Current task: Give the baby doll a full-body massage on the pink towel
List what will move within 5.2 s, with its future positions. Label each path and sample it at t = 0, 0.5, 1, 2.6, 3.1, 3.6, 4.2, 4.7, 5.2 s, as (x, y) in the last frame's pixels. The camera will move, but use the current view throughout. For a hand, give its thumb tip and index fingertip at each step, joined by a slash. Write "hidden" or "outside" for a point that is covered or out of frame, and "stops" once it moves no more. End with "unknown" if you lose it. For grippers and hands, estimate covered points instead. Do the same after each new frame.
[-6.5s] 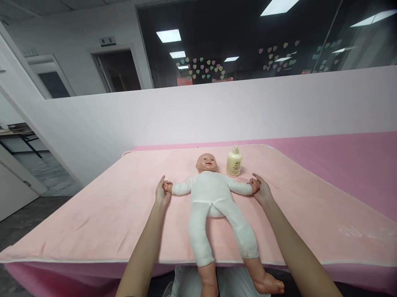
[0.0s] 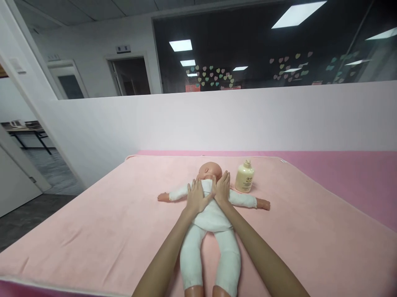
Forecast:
left hand: (213, 192)/(203, 179) (200, 192)/(198, 183) (194, 206)/(201, 204) (203, 202)/(208, 200) (204, 194)/(206, 196) (202, 189)/(205, 186) (200, 190)/(201, 185) (198, 198)/(198, 186) (193, 216)/(196, 205)
right hand: (214, 177)/(226, 171) (219, 200)/(217, 191) (224, 221)/(215, 217) (218, 205)/(210, 202) (213, 196)/(210, 195) (213, 191)/(211, 186) (219, 192)/(216, 186) (224, 198)/(219, 191) (229, 212)/(223, 205)

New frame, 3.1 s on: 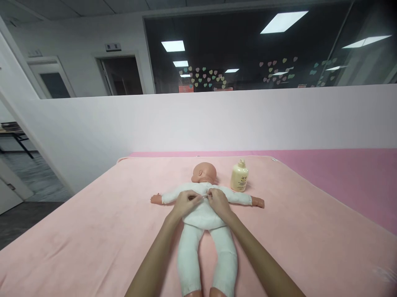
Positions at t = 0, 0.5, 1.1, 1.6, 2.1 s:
left hand: (201, 196)/(203, 198) (198, 190)/(201, 188) (196, 192)/(198, 186) (195, 200)/(195, 188) (190, 218)/(193, 207)
right hand: (210, 197)/(207, 196) (210, 192)/(207, 188) (215, 193)/(212, 187) (221, 199)/(216, 192) (226, 213)/(220, 206)

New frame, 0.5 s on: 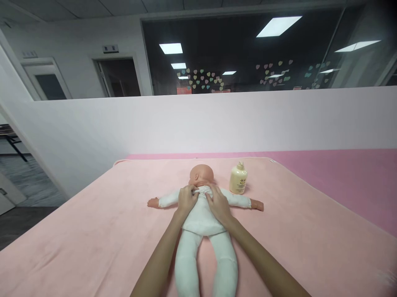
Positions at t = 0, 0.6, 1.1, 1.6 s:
left hand: (196, 193)/(199, 191) (194, 195)/(195, 189) (192, 204)/(192, 191) (187, 223)/(191, 212)
right hand: (207, 195)/(205, 190) (213, 196)/(210, 190) (219, 202)/(214, 195) (224, 217)/(218, 209)

